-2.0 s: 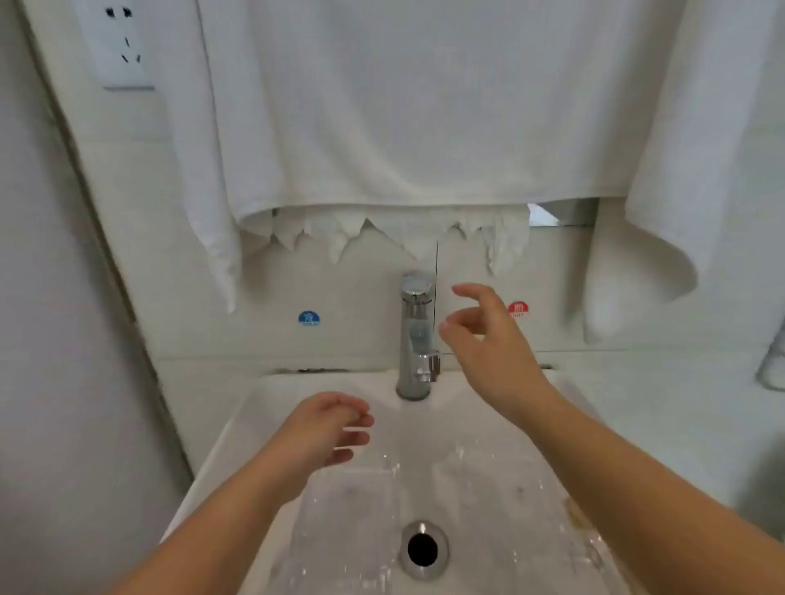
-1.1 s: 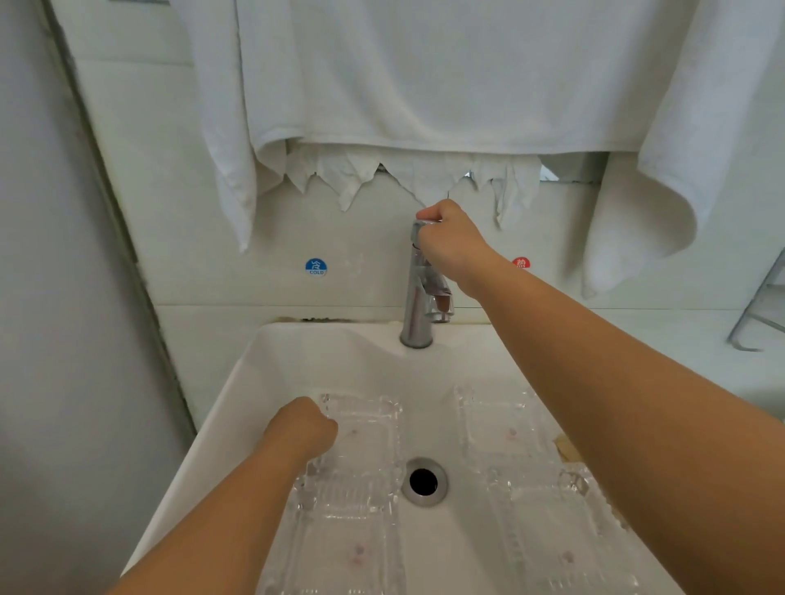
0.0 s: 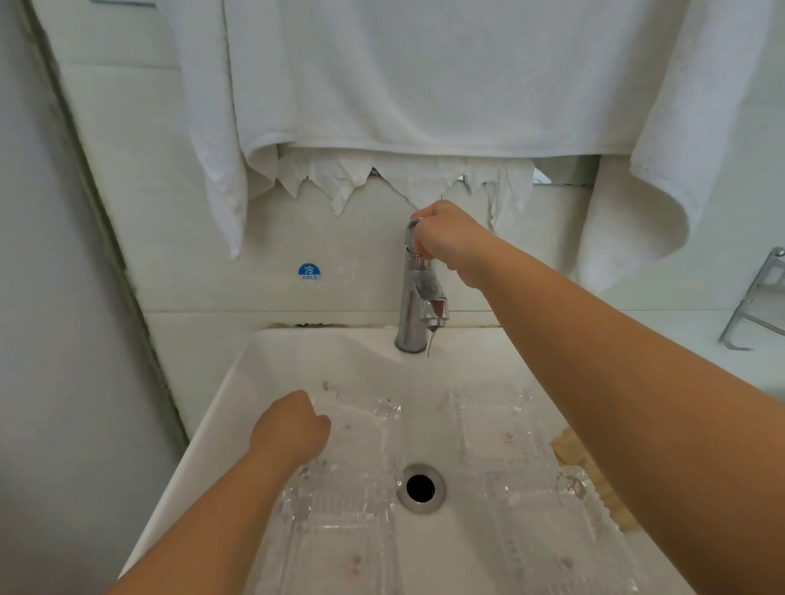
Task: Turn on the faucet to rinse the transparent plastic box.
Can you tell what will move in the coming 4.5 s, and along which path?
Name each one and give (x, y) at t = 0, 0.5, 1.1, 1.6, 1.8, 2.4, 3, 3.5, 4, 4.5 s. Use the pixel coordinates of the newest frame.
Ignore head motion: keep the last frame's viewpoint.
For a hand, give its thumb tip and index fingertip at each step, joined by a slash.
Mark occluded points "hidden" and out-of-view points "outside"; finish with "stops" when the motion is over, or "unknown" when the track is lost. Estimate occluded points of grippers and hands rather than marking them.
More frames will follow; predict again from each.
transparent square plastic box: (348, 437) (372, 410) (420, 427) (420, 430) (417, 426) (419, 435) (421, 432) (417, 429) (407, 437) (400, 429)
left hand: (314, 412)/(308, 422) (335, 382)/(330, 386) (382, 419)/(360, 426) (395, 421)/(372, 422) (399, 421)/(392, 417) (390, 420)/(392, 416) (395, 425)/(399, 419) (392, 425)/(388, 419) (387, 423)/(384, 421) (371, 399)/(376, 403)
right hand: (431, 240)/(418, 229) (425, 243)/(424, 214) (419, 419)/(431, 430) (432, 403)/(437, 423) (423, 422)/(425, 431) (406, 405)/(432, 421) (429, 397)/(438, 426) (407, 414)/(407, 397) (415, 414)/(424, 420) (431, 430)/(428, 426)

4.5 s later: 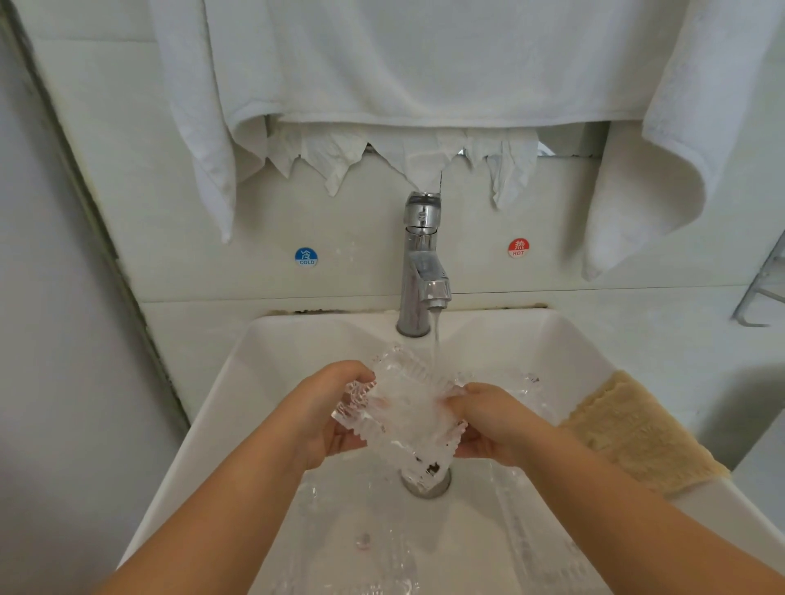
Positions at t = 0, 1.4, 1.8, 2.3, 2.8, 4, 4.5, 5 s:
transparent square plastic box: (404, 415) (411, 417) (408, 414) (417, 393) (422, 397) (418, 382) (415, 409) (418, 420)
left hand: (373, 384)/(378, 388) (386, 376)/(407, 379) (387, 374)/(402, 377) (411, 419)/(400, 399) (386, 424)/(399, 405) (365, 396)/(392, 367) (393, 417)/(391, 394) (384, 415)/(374, 402)
right hand: (435, 414)/(432, 410) (411, 405)/(431, 422) (416, 413)/(426, 423) (422, 411)/(427, 414) (425, 400)/(430, 397) (441, 392)/(442, 392) (433, 395)/(446, 390) (429, 437)/(443, 432)

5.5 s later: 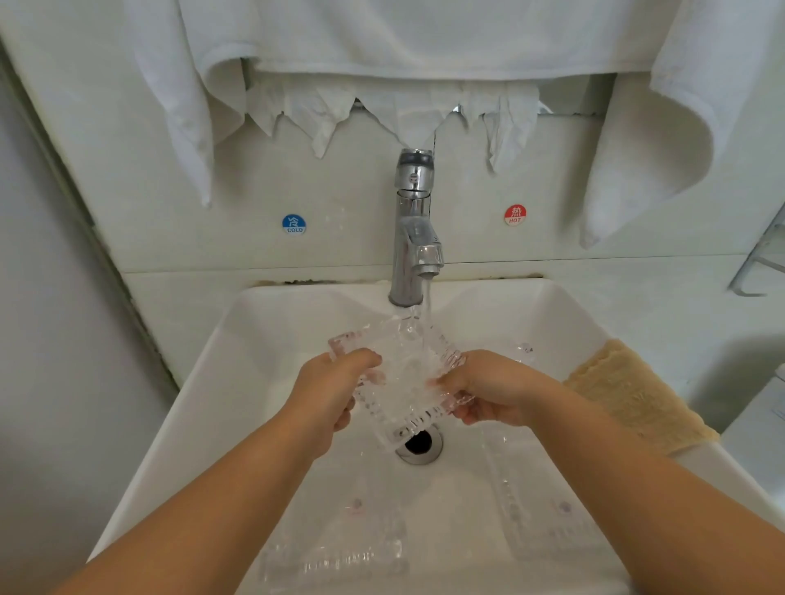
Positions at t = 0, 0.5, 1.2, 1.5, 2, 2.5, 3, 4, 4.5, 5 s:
transparent square plastic box: (401, 377) (405, 374) (407, 370) (412, 370) (413, 363) (418, 368) (419, 366) (410, 361) (413, 363) (425, 370)
left hand: (377, 359)/(368, 366) (394, 391)/(407, 387) (382, 386)/(390, 378) (391, 378)/(392, 374) (389, 376)/(391, 368) (395, 380)/(399, 372) (396, 379)/(398, 369) (384, 371)/(387, 363) (390, 375)/(392, 364) (400, 383)/(402, 368)
right hand: (426, 393)/(428, 393) (430, 379)/(438, 395) (410, 386)/(430, 406) (430, 356)/(436, 388) (412, 349)/(421, 361) (412, 351)/(423, 366) (403, 356)/(415, 362) (417, 356)/(418, 362) (424, 344)/(426, 365) (421, 343)/(439, 362)

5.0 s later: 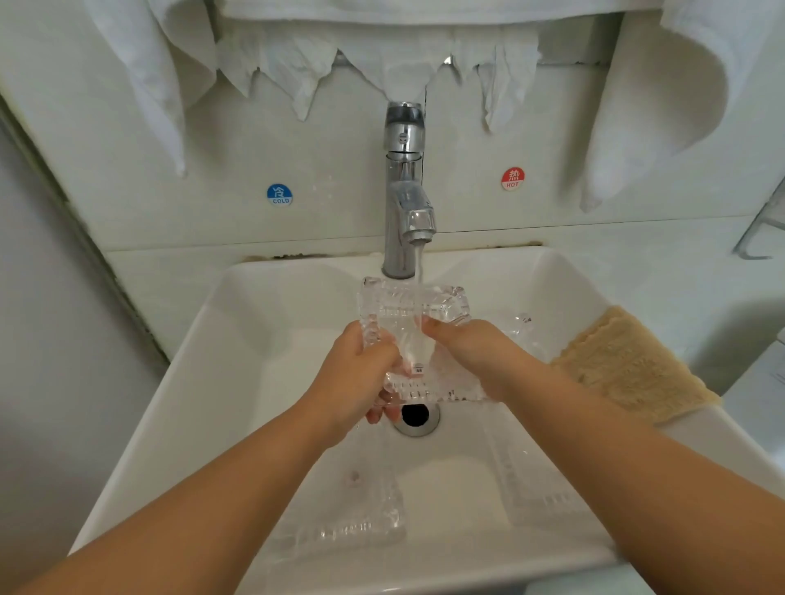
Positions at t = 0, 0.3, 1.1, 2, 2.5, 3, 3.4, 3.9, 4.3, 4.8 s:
transparent square plastic box: (420, 342) (418, 344) (428, 337) (433, 344) (450, 344) (446, 324) (443, 313) (439, 310) (447, 306) (442, 319)
left hand: (394, 356)/(396, 340) (392, 358)/(396, 345) (392, 355)/(398, 355) (393, 324)/(386, 364) (423, 376)/(434, 381) (431, 379)/(435, 340) (416, 359)/(435, 335) (420, 341)/(422, 331) (414, 357)/(433, 335) (405, 329)/(418, 347)
right hand: (415, 314)/(435, 334) (397, 331)/(426, 339) (453, 305)/(464, 332) (475, 331)/(478, 330) (482, 324)/(480, 323) (484, 305)/(477, 288) (487, 300)/(478, 282) (480, 301)/(471, 278) (491, 298)/(480, 274) (481, 308)/(478, 283)

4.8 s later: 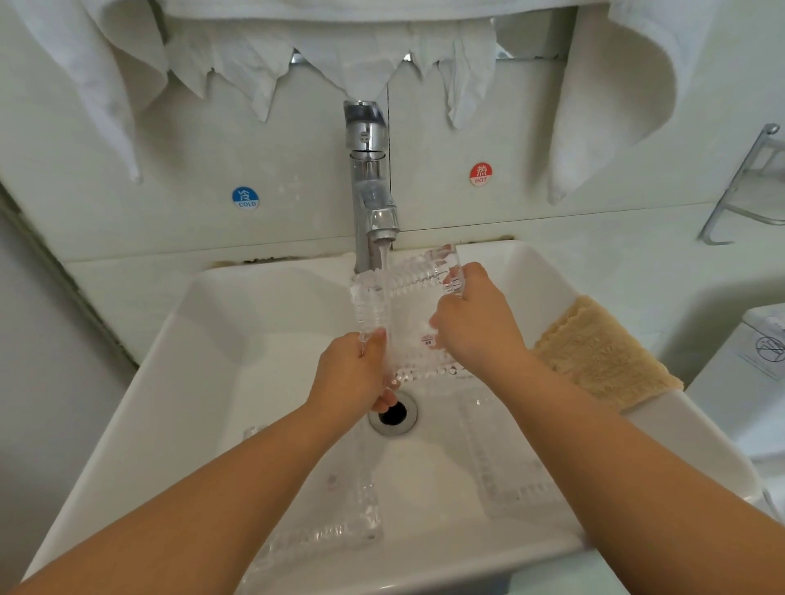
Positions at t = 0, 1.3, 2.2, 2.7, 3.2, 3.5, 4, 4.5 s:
transparent square plastic box: (413, 317) (408, 339) (416, 325) (407, 330) (416, 320) (398, 334) (421, 334) (416, 350)
left hand: (378, 329)/(392, 346) (381, 350)/(387, 371) (418, 384)/(413, 353) (380, 326)/(390, 360) (398, 347)/(400, 355) (366, 315)/(372, 366) (411, 390)/(423, 386) (396, 375)/(412, 380)
right hand: (451, 304)/(448, 280) (447, 317)/(441, 312) (458, 303)/(452, 292) (449, 305)/(443, 292) (455, 302)/(450, 280) (439, 312)/(431, 296) (462, 313)/(450, 305) (455, 322)/(444, 317)

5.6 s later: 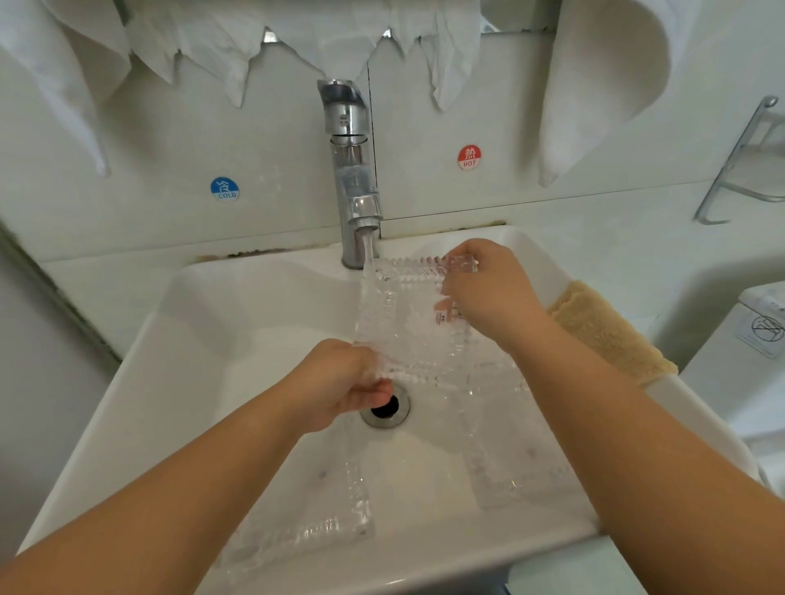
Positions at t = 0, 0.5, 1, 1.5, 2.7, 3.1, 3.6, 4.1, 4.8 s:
left hand: (380, 368)/(389, 373) (389, 348)/(380, 383) (391, 356)/(389, 373) (386, 373)/(396, 368) (391, 343)/(386, 363) (392, 352)/(393, 361) (388, 361)/(395, 358) (388, 324)/(373, 363) (391, 328)/(375, 371)
right hand: (452, 277)/(439, 263) (451, 265)/(427, 258) (443, 266)/(417, 255) (446, 263)/(423, 255) (445, 271)/(420, 261) (440, 270)/(416, 257) (445, 269)/(424, 258) stops

